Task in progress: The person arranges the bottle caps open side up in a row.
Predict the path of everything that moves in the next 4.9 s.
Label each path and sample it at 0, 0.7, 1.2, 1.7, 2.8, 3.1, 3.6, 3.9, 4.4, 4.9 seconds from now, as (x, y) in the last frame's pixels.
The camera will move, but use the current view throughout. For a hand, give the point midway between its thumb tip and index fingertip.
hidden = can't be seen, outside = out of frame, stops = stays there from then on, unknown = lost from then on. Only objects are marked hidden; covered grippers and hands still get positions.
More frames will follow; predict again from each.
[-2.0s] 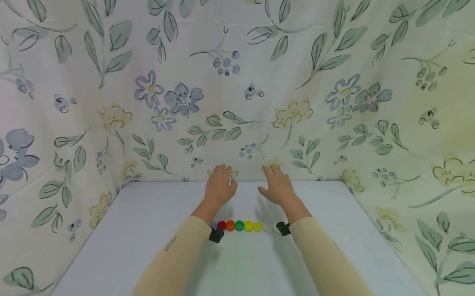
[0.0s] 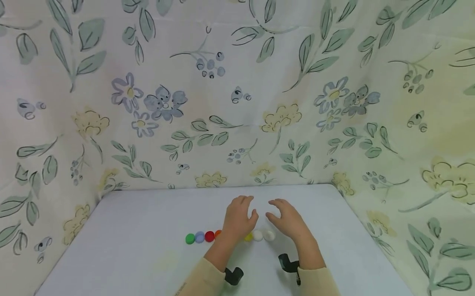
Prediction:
left hand: (254, 205) (261, 217) (266, 231) (267, 237) (269, 235) (270, 232) (267, 229) (268, 231) (268, 236) (269, 240)
right hand: (268, 210) (274, 223) (274, 232) (275, 233) (276, 231) (277, 229) (276, 229) (276, 232) (277, 237) (279, 239)

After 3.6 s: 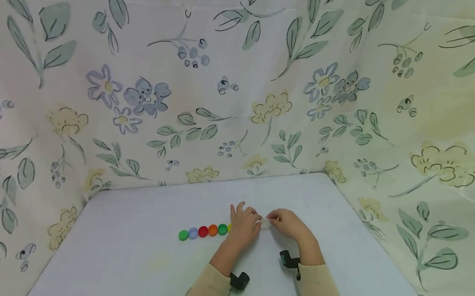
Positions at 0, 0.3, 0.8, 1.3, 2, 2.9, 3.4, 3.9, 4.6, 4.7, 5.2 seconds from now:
white bottle cap: (265, 223) (265, 224) (265, 228) (266, 232) (266, 232) (265, 233) hidden hidden hidden hidden hidden
left hand: (260, 222) (261, 224) (261, 229) (262, 233) (262, 235) (259, 228) (248, 217) (246, 221) (249, 227) stops
right hand: (269, 222) (270, 225) (271, 230) (272, 232) (269, 234) (268, 226) (261, 223) (255, 223) (254, 228) stops

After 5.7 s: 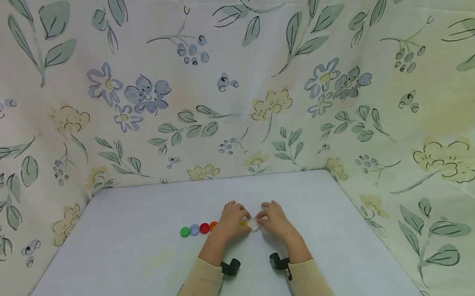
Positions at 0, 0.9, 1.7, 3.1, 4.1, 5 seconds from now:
right hand: (258, 223) (259, 220) (259, 225) (259, 231) (247, 222) (246, 226)

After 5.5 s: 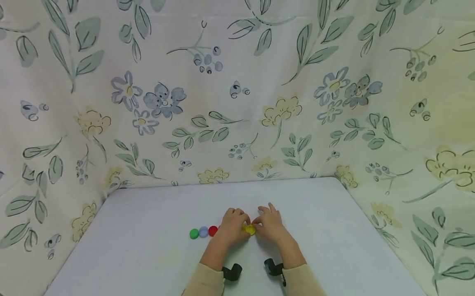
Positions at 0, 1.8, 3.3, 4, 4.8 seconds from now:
left hand: (249, 231) (248, 232) (238, 227) (239, 230) (239, 231)
right hand: (254, 227) (253, 231) (249, 229) stops

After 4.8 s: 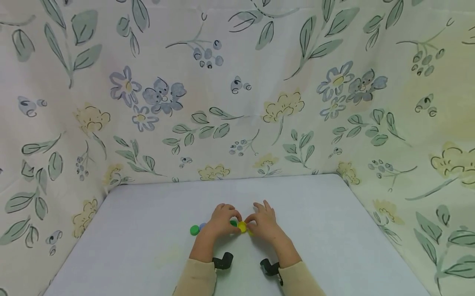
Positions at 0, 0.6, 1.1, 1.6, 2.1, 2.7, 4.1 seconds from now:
left hand: (240, 228) (241, 228) (240, 224) (240, 228) (240, 231) (241, 231) (228, 223)

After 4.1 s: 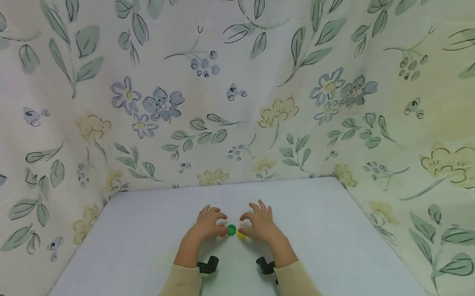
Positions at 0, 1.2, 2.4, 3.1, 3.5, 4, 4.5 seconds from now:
left hand: (226, 226) (228, 231) (226, 230) (225, 234) (226, 235) (217, 229) (217, 231)
right hand: (240, 227) (232, 230) (232, 230) (232, 234) (232, 236) (230, 232) (221, 229)

